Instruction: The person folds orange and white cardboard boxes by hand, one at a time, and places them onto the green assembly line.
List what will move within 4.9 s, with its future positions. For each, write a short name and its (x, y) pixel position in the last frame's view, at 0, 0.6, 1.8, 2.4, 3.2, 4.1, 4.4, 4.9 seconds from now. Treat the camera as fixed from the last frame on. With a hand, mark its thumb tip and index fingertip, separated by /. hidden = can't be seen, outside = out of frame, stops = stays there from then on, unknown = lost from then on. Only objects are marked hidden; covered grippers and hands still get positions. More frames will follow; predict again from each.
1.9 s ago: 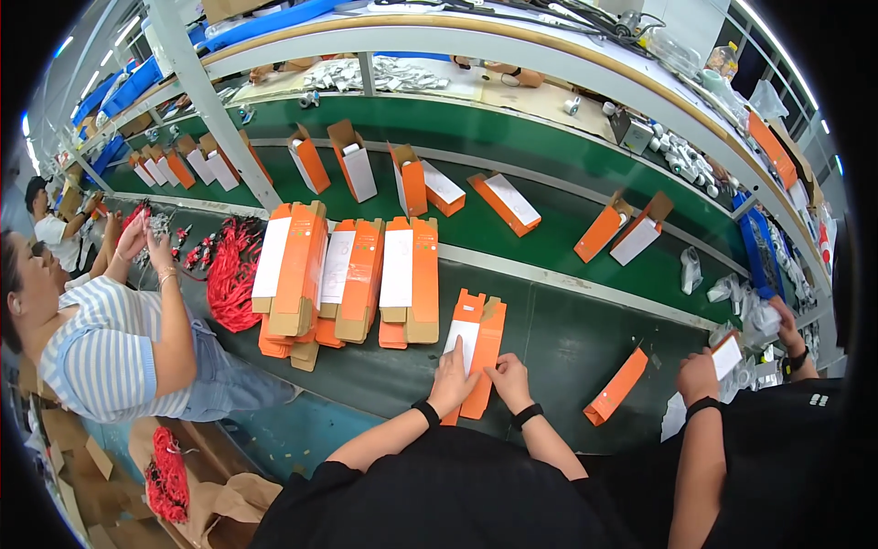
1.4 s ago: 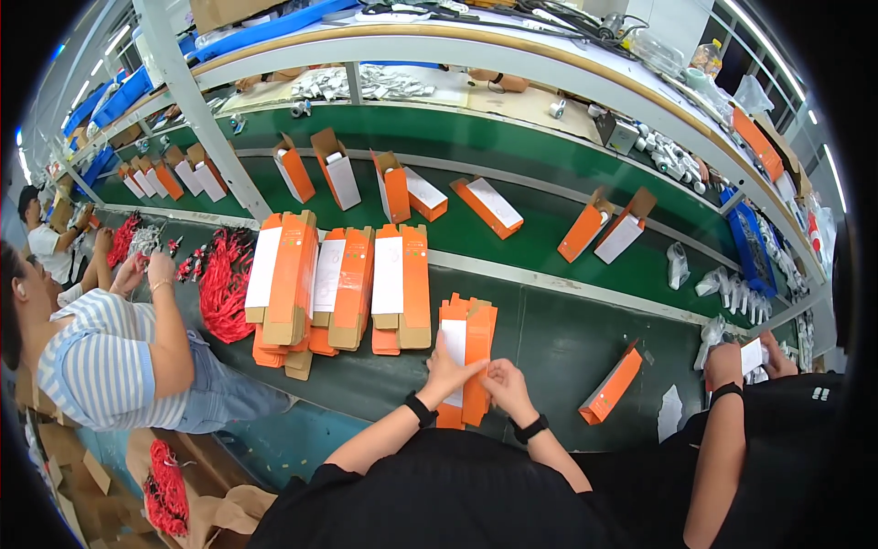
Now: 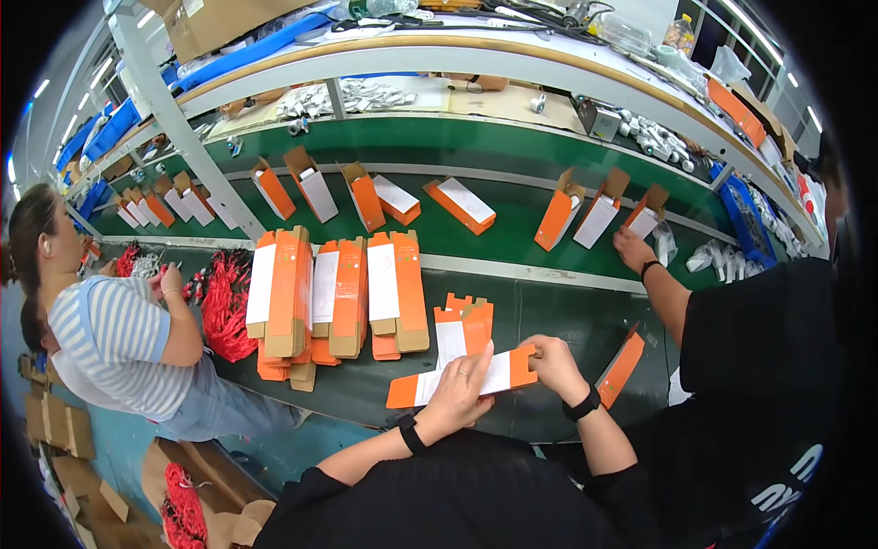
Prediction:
orange and white cardboard box: (464, 377) (476, 373) (481, 384) (569, 346) (597, 351) stops
orange and white cardboard box: (464, 329) (464, 329) (464, 329) (464, 329) (473, 355) (469, 338) (468, 381) (465, 407)
left hand: (491, 402)/(493, 348) (470, 364)/(472, 332) (487, 394)/(483, 344) (497, 388)/(487, 333) (460, 377)/(443, 343) (473, 354)/(453, 332) (485, 419)/(473, 334) (491, 436)/(489, 360)
right hand: (521, 362)/(520, 352) (491, 367)/(487, 330) (486, 380)/(493, 373) (576, 352)/(582, 333) (480, 367)/(500, 350) (504, 356)/(501, 354) (508, 380)/(502, 373) (536, 401)/(522, 392)

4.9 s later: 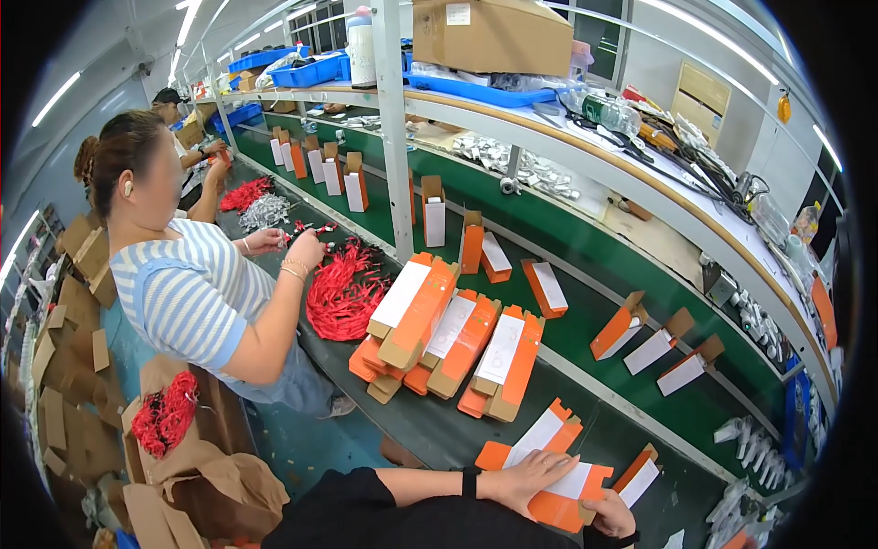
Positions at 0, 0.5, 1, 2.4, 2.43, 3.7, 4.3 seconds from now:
orange and white cardboard box: (551, 484) (541, 461) (551, 473) (579, 473) (585, 474) (590, 475) (609, 481)
left hand: (536, 517)/(576, 455) (525, 500)/(565, 441) (522, 511)/(565, 455) (569, 430)/(576, 419) (575, 429)/(582, 420) (578, 439)/(592, 413) (585, 484)/(605, 434)
right hand: (586, 504)/(577, 492) (575, 481)/(577, 472) (565, 496)/(562, 483) (583, 424)/(581, 437) (585, 427)/(584, 441) (585, 448)/(589, 431) (599, 465)/(602, 468)

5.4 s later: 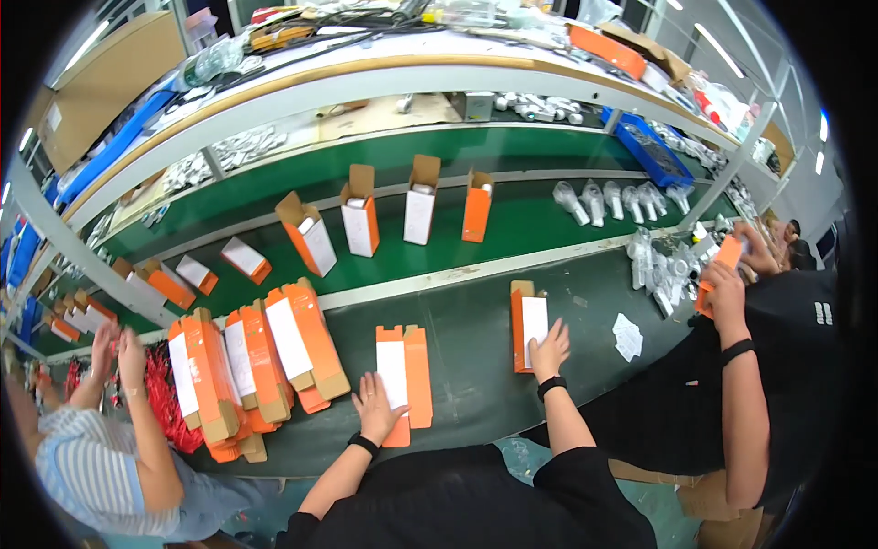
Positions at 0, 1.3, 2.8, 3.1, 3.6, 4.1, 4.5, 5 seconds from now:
orange and white cardboard box: (528, 328) (704, 275) stops
orange and white cardboard box: (403, 382) (440, 420) (466, 410) (453, 403) (435, 397) (421, 401) (431, 405) (442, 407)
left hand: (410, 408)/(378, 373) (448, 457)/(425, 393) (455, 420)/(422, 372) (455, 398)/(409, 354) (452, 394)/(420, 359) (410, 378)/(404, 361) (417, 384)/(420, 370) (446, 389)/(436, 362)
right hand: (533, 346)/(553, 325) (472, 404)/(463, 411) (451, 369)/(459, 348) (435, 357)/(439, 329) (435, 366)/(431, 362) (440, 362)/(437, 346) (439, 376)/(430, 359) (447, 383)/(457, 376)

